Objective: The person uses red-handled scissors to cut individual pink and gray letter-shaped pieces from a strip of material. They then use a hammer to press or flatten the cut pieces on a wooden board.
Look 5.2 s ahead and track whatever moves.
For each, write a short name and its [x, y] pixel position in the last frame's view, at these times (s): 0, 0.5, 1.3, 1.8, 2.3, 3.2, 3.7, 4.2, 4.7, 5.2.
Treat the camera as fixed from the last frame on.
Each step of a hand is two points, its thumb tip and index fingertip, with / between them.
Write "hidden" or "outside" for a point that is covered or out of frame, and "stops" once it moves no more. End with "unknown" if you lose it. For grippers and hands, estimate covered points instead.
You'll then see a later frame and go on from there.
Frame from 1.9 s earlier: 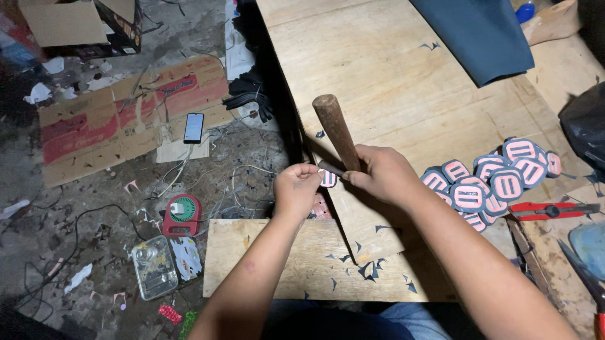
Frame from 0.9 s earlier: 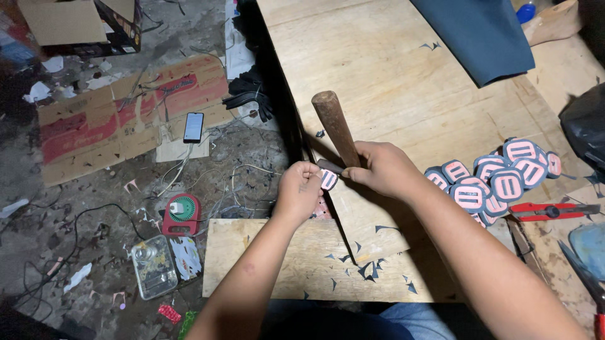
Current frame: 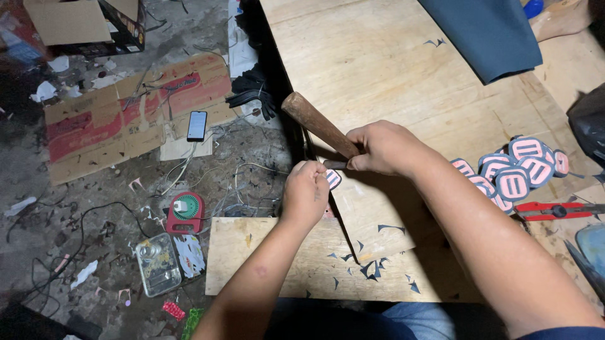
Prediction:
wooden-handled hammer: [330, 134] [335, 137] [334, 143] [339, 145] [336, 146] [447, 283] [444, 335] [394, 289] [387, 297] [382, 272]
pink and gray buckle-shaped piece: [332, 178] [331, 179] [332, 179] [332, 180] [332, 180] [333, 262] [336, 275] stops
left hand: [319, 175]/[322, 171] [320, 174]/[323, 171] [326, 176]/[326, 173] [326, 175]/[325, 176] [327, 177]/[324, 175] [322, 265]/[323, 255] [338, 290]/[336, 276] [337, 290]/[332, 280] [336, 291]/[334, 283] [342, 291]/[337, 282]
right hand: [352, 170]/[353, 155] [353, 173]/[350, 157] [354, 176]/[355, 162] [352, 179]/[354, 165] [349, 178]/[355, 165] [446, 275]/[426, 248] [418, 325]/[408, 271] [382, 271]/[375, 273] [366, 291]/[362, 267] [373, 289]/[375, 267]

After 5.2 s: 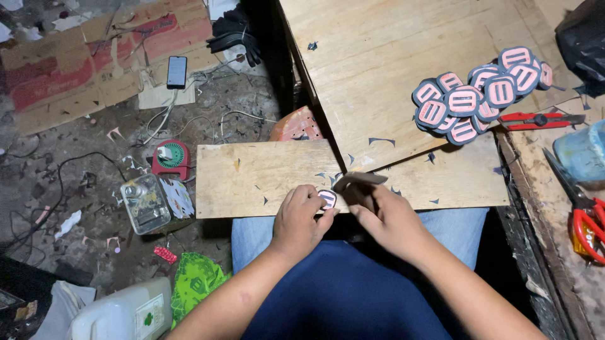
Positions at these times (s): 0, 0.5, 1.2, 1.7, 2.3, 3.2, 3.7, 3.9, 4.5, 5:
wooden-handled hammer: [369, 198] [365, 207] [352, 196] [371, 191] [361, 199] [394, 193] [404, 209] [419, 203] [463, 207] [462, 215]
pink and gray buckle-shaped piece: [326, 199] [328, 199] [332, 198] [332, 202] [331, 199] [330, 203] [330, 182] [338, 190] [348, 202] [350, 208]
left hand: [331, 215]/[326, 207] [331, 216]/[332, 204] [327, 218]/[327, 215] [336, 214]/[337, 203] [326, 222]/[331, 212] [332, 218]/[332, 207] [331, 180]/[335, 181] [341, 188]/[345, 189] [356, 210]/[357, 205] [357, 213]/[360, 206]
right hand: [360, 213]/[362, 195] [361, 224]/[357, 206] [349, 209]/[339, 182] [365, 205]/[377, 205] [358, 210]/[351, 183] [382, 202]/[378, 195] [401, 195]/[385, 190] [424, 187]/[401, 179] [449, 210]/[437, 215] [439, 225]/[433, 192]

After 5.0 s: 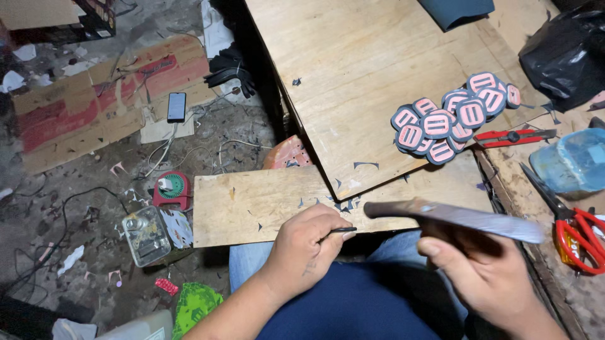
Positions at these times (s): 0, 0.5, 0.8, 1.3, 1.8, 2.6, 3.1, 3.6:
wooden-handled hammer: [446, 231] [447, 232] [460, 243] [445, 243] [432, 250] [425, 263] [424, 233] [423, 232]
pink and gray buckle-shaped piece: [338, 230] [347, 227] [346, 229] [346, 230] [346, 222] [340, 253] [334, 219] [323, 206]
left hand: [345, 235]/[348, 227] [349, 234]/[351, 227] [352, 233]/[350, 230] [352, 234]/[352, 228] [339, 234]/[346, 221] [345, 261]/[340, 248] [339, 223]/[337, 216] [331, 210]/[325, 193]
right hand: [425, 243]/[417, 210] [436, 251]/[419, 236] [447, 260]/[433, 239] [428, 260]/[417, 232] [417, 266]/[410, 258] [407, 280]/[404, 273] [419, 223]/[402, 225] [420, 213]/[402, 216]

